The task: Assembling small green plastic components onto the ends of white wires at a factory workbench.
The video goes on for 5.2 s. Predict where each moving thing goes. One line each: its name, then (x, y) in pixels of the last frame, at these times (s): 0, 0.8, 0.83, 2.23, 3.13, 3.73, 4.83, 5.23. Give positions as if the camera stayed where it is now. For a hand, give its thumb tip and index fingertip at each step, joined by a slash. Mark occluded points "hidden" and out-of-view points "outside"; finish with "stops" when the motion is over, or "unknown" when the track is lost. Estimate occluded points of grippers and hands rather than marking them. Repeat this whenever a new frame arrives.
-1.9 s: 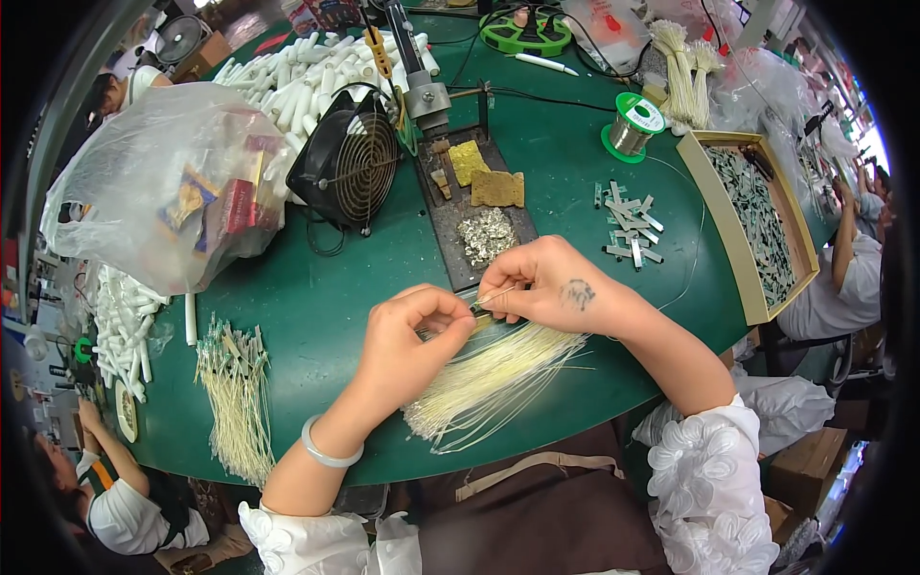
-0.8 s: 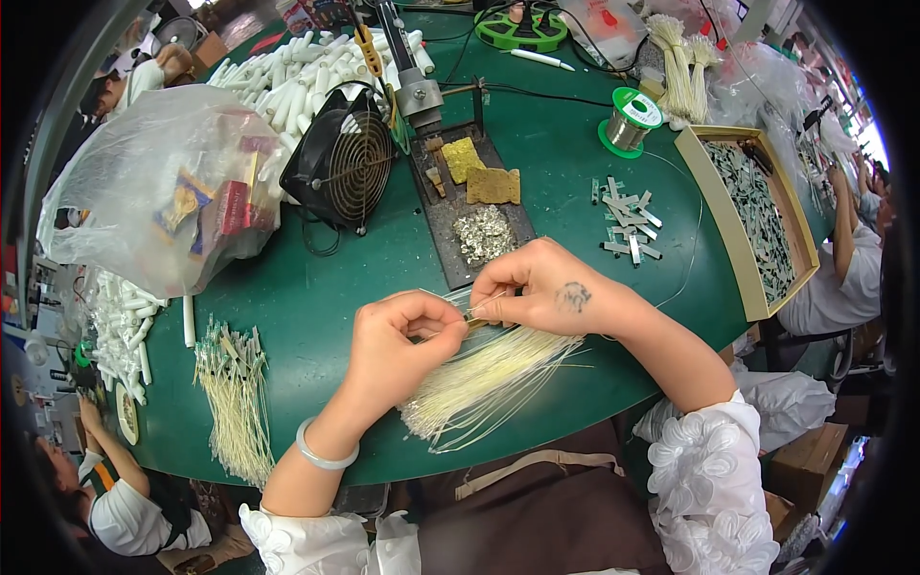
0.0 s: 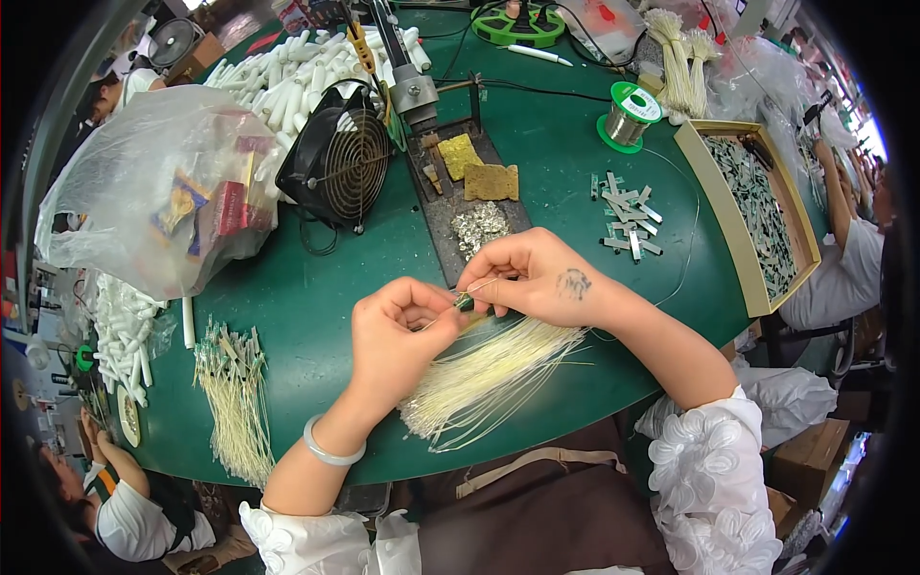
small green circuit board: (463, 302) (462, 301) (461, 299) (458, 234) (456, 217) (447, 219) (403, 320) (405, 321)
left hand: (457, 313)/(450, 309) (450, 308)/(446, 305) (450, 307)/(447, 303) (448, 243)/(450, 244) (445, 224)/(449, 222) (439, 228)/(442, 225) (395, 324)/(394, 326) (396, 330)/(394, 332)
right hand: (474, 295)/(465, 293) (469, 297)/(474, 297) (469, 297)/(474, 296) (478, 242)/(486, 239) (474, 223)/(481, 222) (479, 229)/(487, 227) (460, 359)/(467, 353) (459, 363)/(465, 355)

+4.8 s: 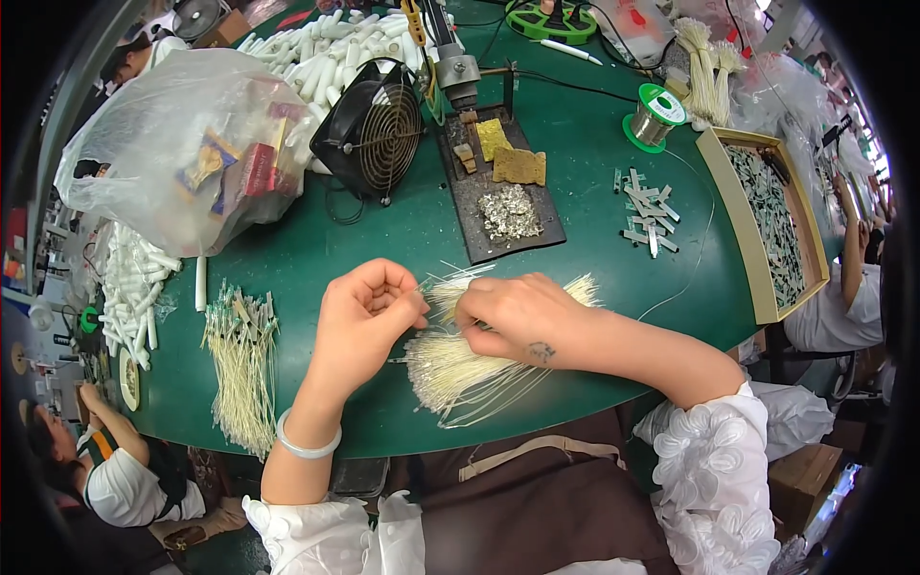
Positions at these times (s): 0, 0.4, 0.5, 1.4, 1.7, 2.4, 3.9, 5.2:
small green circuit board: (424, 292) (425, 293) (426, 304) (377, 376) (427, 293) (475, 281) stops
thin silver solder wire: (712, 223) (713, 223) (711, 221) (724, 215) (719, 221) (716, 216) (716, 204) (716, 213)
long white wire: hidden hidden hidden (431, 332) (467, 294) (500, 277) (505, 280) (493, 285)
left hand: (416, 295)/(415, 297) (416, 302)/(413, 303) (420, 317)/(417, 317) (362, 387)/(360, 382) (405, 301)/(404, 299) (475, 291)/(473, 289) (469, 286)/(469, 288) (469, 295)/(470, 290)
right hand: (476, 336)/(483, 331) (474, 341)/(481, 333) (473, 341)/(479, 332) (521, 282)/(528, 283) (498, 303)/(499, 295) (498, 286)/(499, 275) stops

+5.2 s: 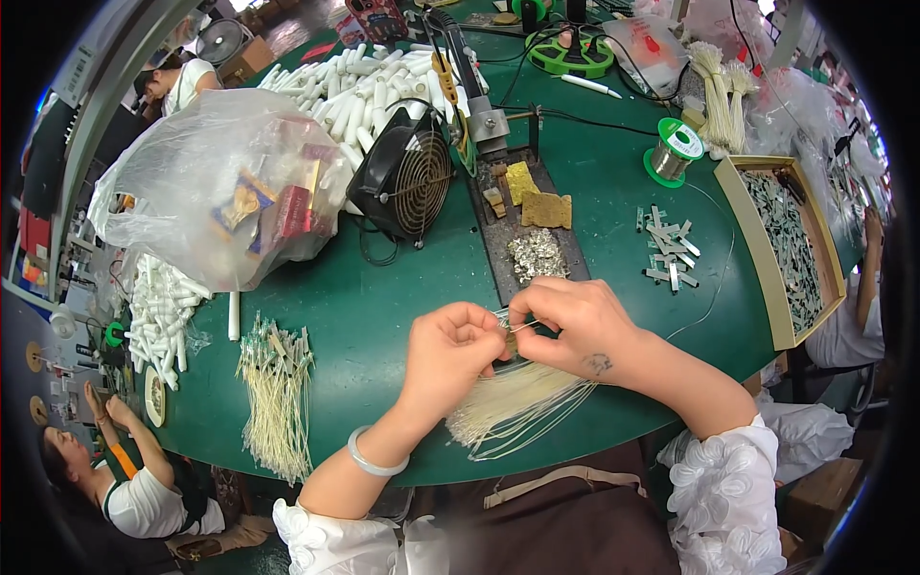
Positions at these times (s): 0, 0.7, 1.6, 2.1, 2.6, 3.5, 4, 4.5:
small green circuit board: (503, 323) (507, 272) (515, 244) (512, 246) (510, 243) hidden hidden hidden
thin silver solder wire: (732, 252) (738, 247) (738, 246) (737, 248) (737, 246) (735, 280) (733, 294) (741, 285)
left hand: (499, 336)/(500, 331) (499, 280)/(499, 281) (504, 252)/(506, 251) (500, 251)/(501, 249) (503, 246)/(503, 243) (361, 308)/(364, 305) (327, 303)/(325, 303) (300, 297)/(300, 298)
right hand: (526, 330)/(526, 321) (530, 274)/(534, 268) (534, 248)/(539, 244) (531, 251)/(536, 247) (532, 246)/(535, 243) (549, 306)/(546, 305) (653, 324)/(647, 310) (718, 319)/(715, 303)

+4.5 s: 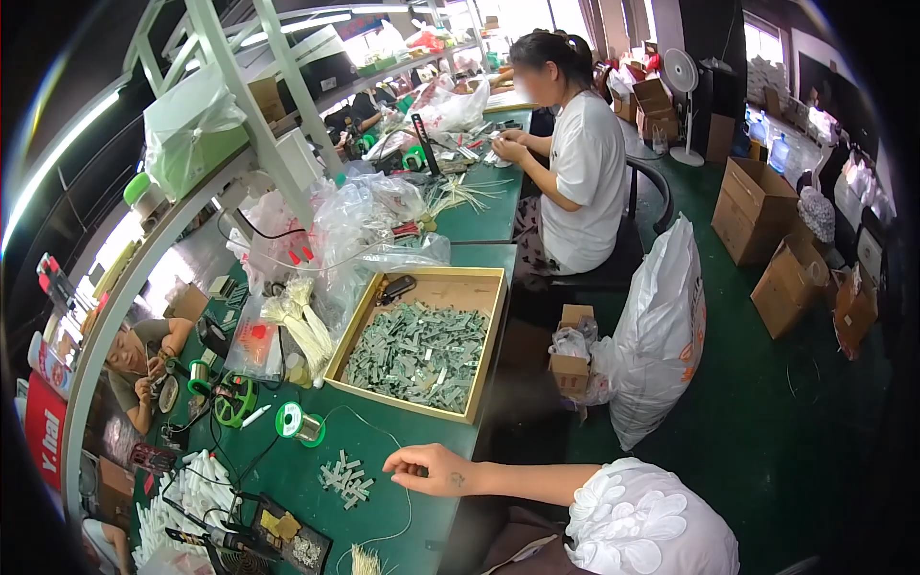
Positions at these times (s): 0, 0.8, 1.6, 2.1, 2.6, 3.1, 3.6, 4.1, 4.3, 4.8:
right hand: (402, 477)/(394, 470) (410, 480)/(403, 476) (415, 474)/(408, 472) (415, 478)/(408, 475) (414, 478)/(407, 474) (414, 479)/(407, 475) (414, 479)/(408, 477) (420, 456)/(412, 455) (448, 340)/(441, 341) (507, 197)/(504, 198)

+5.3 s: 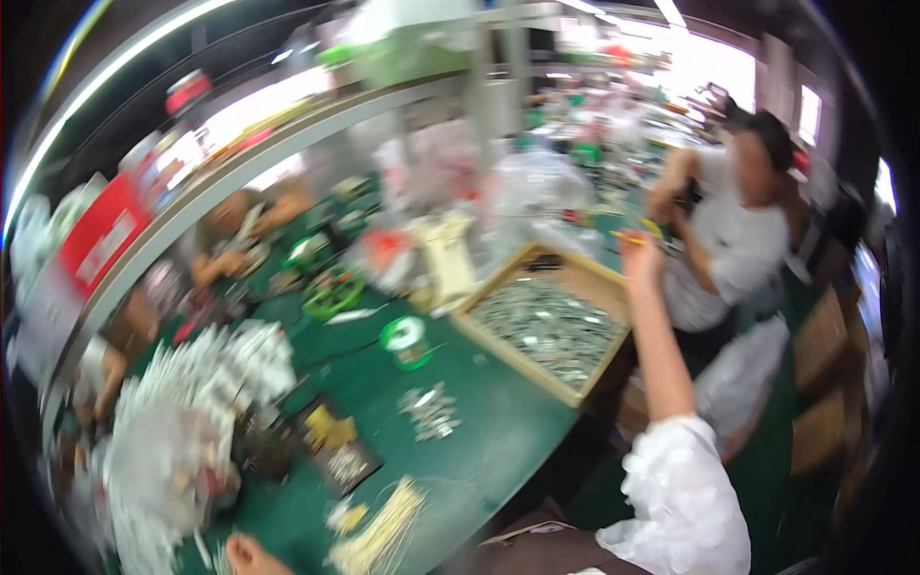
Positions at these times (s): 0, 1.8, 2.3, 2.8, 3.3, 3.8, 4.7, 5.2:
small green circuit board: hidden (302, 513) (307, 489) (306, 497) (318, 498) (341, 513) stops
thin silver solder wire: (490, 393) (490, 393) (490, 393) (490, 393) (490, 393) (490, 393) (476, 383) (476, 380)
yellow-handled pliers: (640, 234) outside stops
left hand: (238, 537)/(237, 537) (302, 520)/(303, 518) (311, 495)/(311, 495) (308, 504)/(307, 504) (319, 505)/(318, 506) (339, 519)/(338, 517) (344, 523)/(343, 517) (344, 514)/(344, 513)
right hand: (639, 230)/(628, 231) (360, 503)/(350, 495) (356, 491)/(358, 487) (354, 502)/(355, 497) (359, 502)/(359, 498) (355, 512)/(352, 506) (349, 509)/(343, 502) (347, 509)/(351, 508)

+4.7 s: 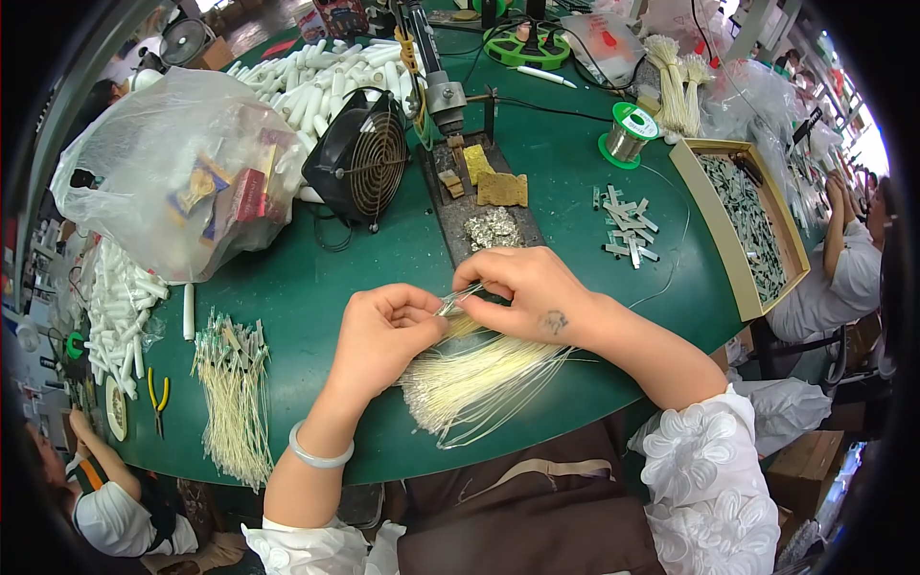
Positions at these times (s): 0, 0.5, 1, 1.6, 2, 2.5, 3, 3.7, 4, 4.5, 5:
small green circuit board: (447, 308) (451, 299) (465, 262) (463, 224) (466, 219) (460, 221) (302, 377) (214, 338) hidden hidden hidden
thin silver solder wire: (687, 227) (688, 224) (685, 228) (690, 222) (687, 221) (690, 224) (683, 209) (673, 189) (669, 181) (691, 228) (694, 227)
small green circuit board: hidden hidden hidden hidden hidden hidden hidden hidden (524, 236) (492, 277) (488, 287)
left hand: (438, 323)/(438, 313) (445, 309)/(444, 307) (458, 273)/(457, 272) (457, 226)/(457, 228) (459, 226)/(458, 224) (454, 227)/(454, 229) (293, 388)/(284, 390) (221, 347)/(214, 347) (268, 332)/(257, 325) (475, 333)/(471, 329) (473, 318)/(469, 311)
right hand: (469, 304)/(466, 290) (466, 305)/(465, 305) (488, 256)/(490, 254) (488, 221)/(495, 220) (489, 217)/(494, 217) (510, 206)/(512, 206) (608, 192)/(615, 187) (584, 174)/(587, 186) (541, 239)/(526, 229) (512, 275)/(515, 273) (506, 283)/(506, 280)

